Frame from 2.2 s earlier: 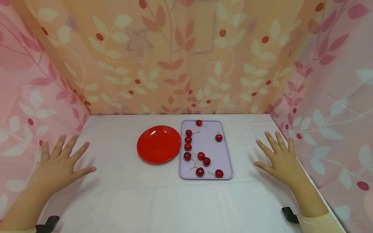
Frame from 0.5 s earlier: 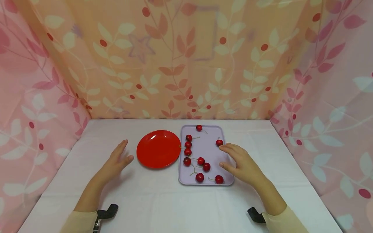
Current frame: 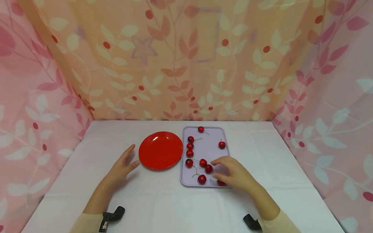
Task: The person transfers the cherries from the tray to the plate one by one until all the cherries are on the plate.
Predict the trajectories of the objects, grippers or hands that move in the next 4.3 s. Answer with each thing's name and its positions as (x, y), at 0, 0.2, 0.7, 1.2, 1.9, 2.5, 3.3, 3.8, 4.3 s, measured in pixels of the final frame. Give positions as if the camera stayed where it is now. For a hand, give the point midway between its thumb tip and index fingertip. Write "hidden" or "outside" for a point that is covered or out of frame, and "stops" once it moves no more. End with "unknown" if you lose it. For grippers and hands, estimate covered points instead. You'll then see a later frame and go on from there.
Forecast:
red cherry with stem: (221, 183) (221, 183) (221, 183) (221, 183) (221, 180) (227, 183) (230, 180) (227, 173) (220, 167)
left hand: (135, 154) (138, 157) (142, 161) stops
right hand: (212, 172) (212, 174) (212, 180) (210, 182) (211, 179) (221, 173) (233, 171) (233, 168) (227, 164)

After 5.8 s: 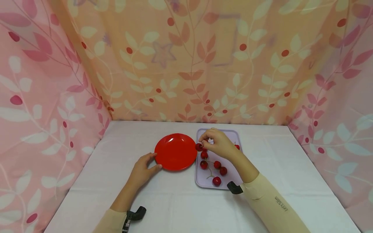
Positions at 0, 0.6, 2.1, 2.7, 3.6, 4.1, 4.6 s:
red cherry with stem: (199, 147) (182, 146) (169, 157) stops
right hand: (201, 143) (182, 142) (184, 144) (210, 157) (213, 167) (214, 171) (216, 168)

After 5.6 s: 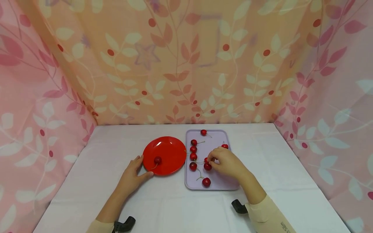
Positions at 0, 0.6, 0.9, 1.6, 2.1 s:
red cherry with stem: (207, 166) (206, 163) (206, 160) (204, 152) (188, 146)
right hand: (209, 164) (208, 161) (208, 158) (204, 147) (189, 141)

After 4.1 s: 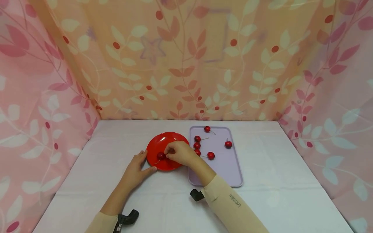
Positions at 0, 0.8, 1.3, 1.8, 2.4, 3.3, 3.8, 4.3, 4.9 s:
red cherry with stem: (210, 179) (210, 179) (210, 179) (210, 179) (210, 179) hidden hidden hidden (219, 178)
right hand: (165, 156) (175, 152) (187, 158) (195, 168) (197, 170) (200, 175) (201, 177) (205, 174) (209, 176)

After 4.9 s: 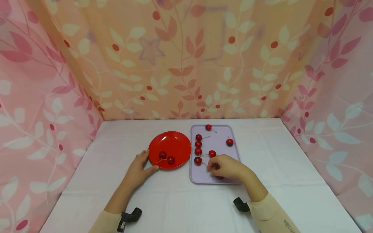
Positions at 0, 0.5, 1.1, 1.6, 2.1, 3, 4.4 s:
red cherry with stem: (220, 176) (214, 170) (214, 162) (212, 160) (210, 160) (200, 160) (178, 153)
right hand: (210, 174) (211, 167) (214, 161) (214, 159) (214, 157) (205, 156) (181, 148)

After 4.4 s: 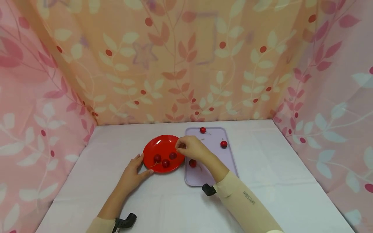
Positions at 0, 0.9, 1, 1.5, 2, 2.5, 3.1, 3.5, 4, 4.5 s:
right hand: (176, 150) (169, 154) (170, 155) (175, 151) (195, 150) (197, 154) (196, 156) (195, 158) stops

